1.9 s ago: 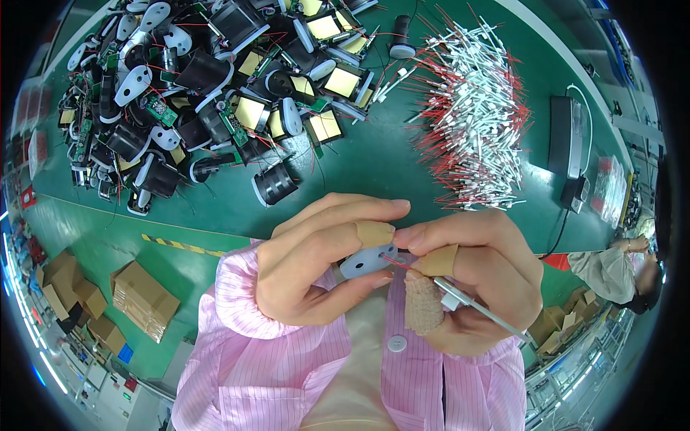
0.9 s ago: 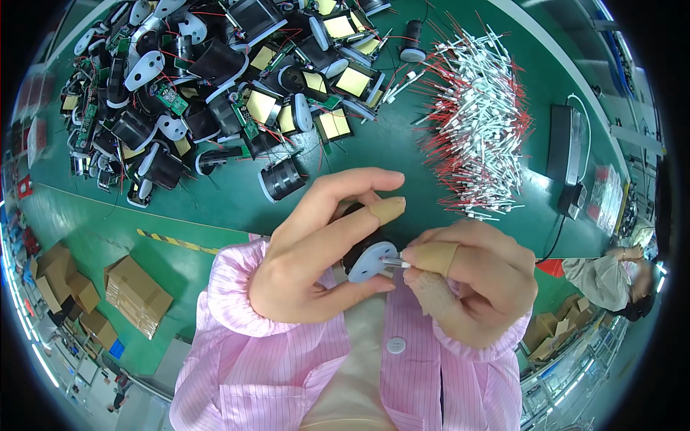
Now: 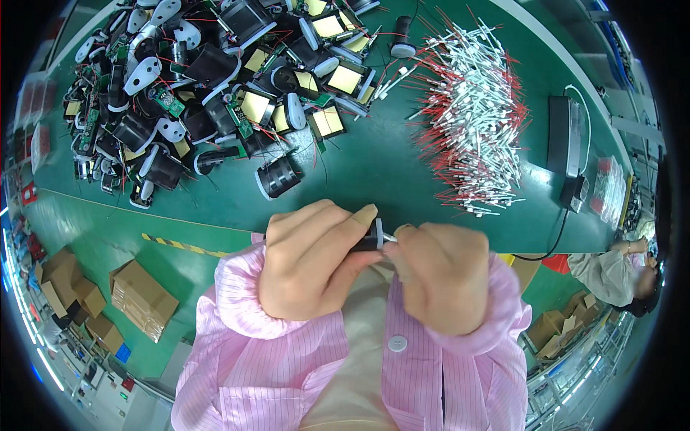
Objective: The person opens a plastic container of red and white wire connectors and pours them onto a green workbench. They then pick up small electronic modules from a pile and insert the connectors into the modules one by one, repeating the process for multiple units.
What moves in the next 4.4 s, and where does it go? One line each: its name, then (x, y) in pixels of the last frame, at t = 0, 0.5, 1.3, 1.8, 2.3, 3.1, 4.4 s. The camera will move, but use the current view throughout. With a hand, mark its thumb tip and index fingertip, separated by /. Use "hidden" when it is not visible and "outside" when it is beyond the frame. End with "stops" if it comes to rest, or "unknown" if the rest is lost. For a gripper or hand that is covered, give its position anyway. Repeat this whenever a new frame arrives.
black electronic module with gray end cap: (364, 236) (478, 120) hidden hidden hidden hidden hidden
black electronic module with gray end cap: (278, 177) (278, 177) (246, 204) (250, 201) (376, 219) (361, 236) (362, 248)
white connector with red wires: hidden hidden hidden (452, 124) (432, 257) (462, 255) (457, 277)
left hand: (376, 264)/(370, 216) (317, 216)/(296, 170) (241, 198)/(225, 189) (276, 207)/(265, 178) (399, 262)/(398, 258) (382, 267)/(400, 257) (380, 258)/(376, 223)
right hand: (383, 255)/(396, 245) (522, 136)/(514, 150) (410, 94)/(406, 84) (463, 129)/(462, 114) (442, 258)/(446, 258) (422, 280)/(428, 236) (403, 254)/(412, 251)

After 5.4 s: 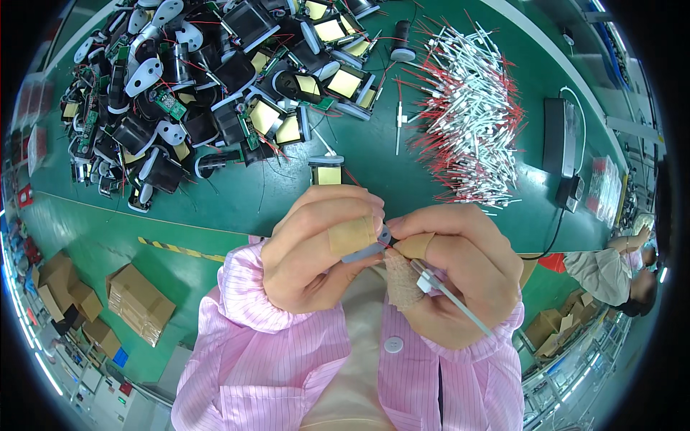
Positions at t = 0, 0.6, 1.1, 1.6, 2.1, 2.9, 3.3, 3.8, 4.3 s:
black electronic module with gray end cap: (367, 247) (364, 237) (359, 240) (352, 251) (392, 204) hidden hidden hidden hidden
white connector with red wires: (433, 280) (401, 234) (391, 235) (388, 253) (430, 201) hidden hidden hidden hidden
black electronic module with gray end cap: (328, 173) (328, 173) (328, 173) (328, 173) (328, 173) (287, 216) (278, 212) (361, 219) (358, 229)
white connector with red wires: (400, 119) (400, 119) (400, 119) (400, 119) hidden hidden (414, 175) (419, 254) (446, 244)
left hand: (375, 251)/(382, 218) (373, 244)/(374, 196) (375, 263)/(374, 211) (369, 279)/(368, 228) (365, 237)/(362, 177) (293, 203)/(286, 191) (299, 208)/(308, 188) (394, 261)/(398, 253) (381, 264)/(394, 262)
right hand: (387, 250)/(403, 246) (403, 263)/(417, 234) (401, 241)/(403, 222) (388, 266)/(399, 246) (437, 212)/(443, 200) (407, 145)/(405, 142) (427, 178)/(417, 166) (428, 254)/(428, 252) (443, 254)/(449, 233)

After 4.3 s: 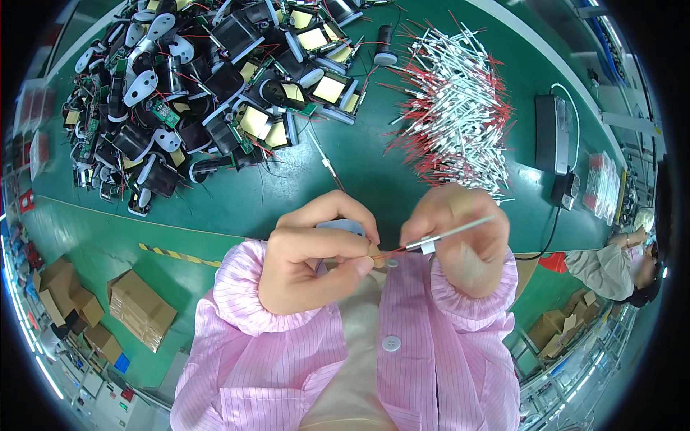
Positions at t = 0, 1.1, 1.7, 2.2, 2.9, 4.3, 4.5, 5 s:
black electronic module with gray end cap: (341, 228) (351, 257) (347, 258) (343, 256) (340, 260) (343, 263) (339, 256) (345, 254)
white connector with red wires: (427, 241) (442, 269) (434, 277) (413, 275) (410, 279) (398, 285) (394, 273) (370, 245)
left hand: (364, 263)/(376, 261) (366, 262)/(360, 225) (364, 265)/(357, 225) (361, 251)/(349, 216) (363, 252)/(348, 217) (359, 257)/(354, 223) (356, 255)/(352, 213) (350, 262)/(356, 223)
right hand: (424, 252)/(430, 230) (391, 256)/(393, 251) (382, 255)/(388, 254) (371, 256)/(375, 250) (366, 262)/(375, 253) (363, 267)/(370, 254) (358, 258)/(368, 241) (382, 255)/(385, 237)

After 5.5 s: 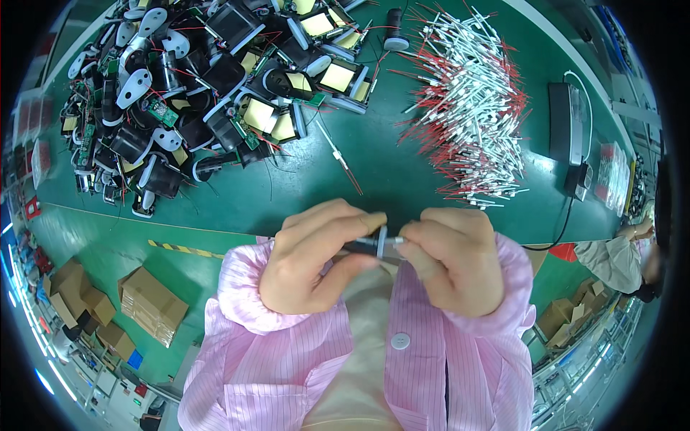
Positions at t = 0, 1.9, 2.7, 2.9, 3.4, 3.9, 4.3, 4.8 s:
black electronic module with gray end cap: (286, 125) (296, 218) (368, 218) (364, 219) (347, 219) (343, 220) (368, 238) (366, 245)
white connector with red wires: (337, 155) (439, 189) (427, 262) (413, 266) (451, 253) (483, 222) (464, 250) (453, 264)
left hand: (371, 260)/(378, 218) (270, 255)/(281, 189) (388, 282)/(390, 263) (390, 274)/(392, 263) (366, 261)/(376, 254) (360, 235)/(362, 179) (375, 254)/(371, 210) (380, 260)/(371, 218)
right hand: (401, 250)/(407, 235) (428, 210)/(422, 185) (421, 269)/(427, 252) (407, 273)/(413, 257) (414, 276)/(424, 238) (433, 235)/(438, 227) (411, 253)/(418, 240) (403, 260)/(414, 244)

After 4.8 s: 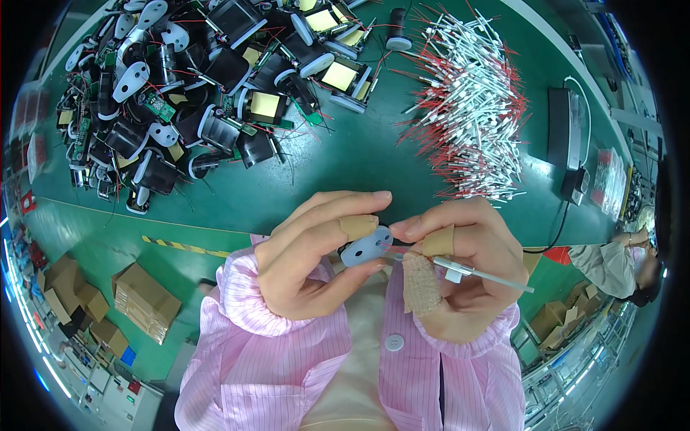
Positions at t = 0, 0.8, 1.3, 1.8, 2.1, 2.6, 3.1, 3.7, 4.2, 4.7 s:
black electronic module with gray end cap: (364, 247) (362, 249) (362, 250) (369, 250) (395, 246) (497, 279) (469, 287) (506, 325) (606, 88) hidden
white connector with red wires: (455, 268) (448, 273) (438, 271) (422, 246) (423, 259) hidden hidden hidden hidden hidden
left hand: (378, 262)/(370, 219) (377, 266)/(370, 224) (378, 266)/(370, 223) (377, 262)/(368, 224) (379, 269)/(369, 213) (344, 255)/(340, 194) (313, 196)/(321, 164) (324, 223)/(327, 187) (300, 122)/(280, 71) (275, 123)/(270, 80)
right hand: (402, 262)/(414, 246) (396, 261)/(411, 248) (389, 257)/(407, 244) (385, 258)/(396, 241) (395, 262)/(403, 251) (370, 230)/(389, 221) (349, 211)/(359, 205) (334, 221)/(340, 213) (506, 34)/(497, 48) (436, 109)/(439, 89)

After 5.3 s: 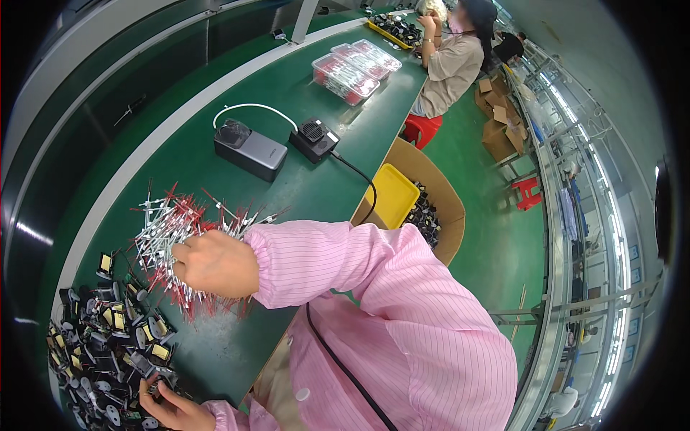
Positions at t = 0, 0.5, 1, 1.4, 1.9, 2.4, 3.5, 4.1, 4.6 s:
black electronic module with gray end cap: (157, 386) (177, 390) (186, 392) (195, 393) (222, 375) (226, 379) (229, 386) (229, 393) (229, 394)
white connector with red wires: hidden hidden (244, 411) (232, 381) (228, 367) (243, 374) (230, 348) (240, 367) (245, 371)
left hand: (158, 381)/(144, 380) (176, 383)/(152, 378) (213, 377)/(209, 372) (203, 383)/(193, 378) (245, 378)/(244, 377) (247, 382)/(246, 380) (248, 380)/(209, 372) (246, 388)/(213, 380) (248, 391)/(214, 382)
right hand: (199, 275)/(193, 267) (186, 312)/(173, 299) (216, 403)/(217, 405) (206, 357)/(198, 358) (217, 356)/(201, 345) (238, 376)/(228, 376) (230, 373)/(219, 367) (237, 386)/(220, 377) (238, 387)/(224, 379)

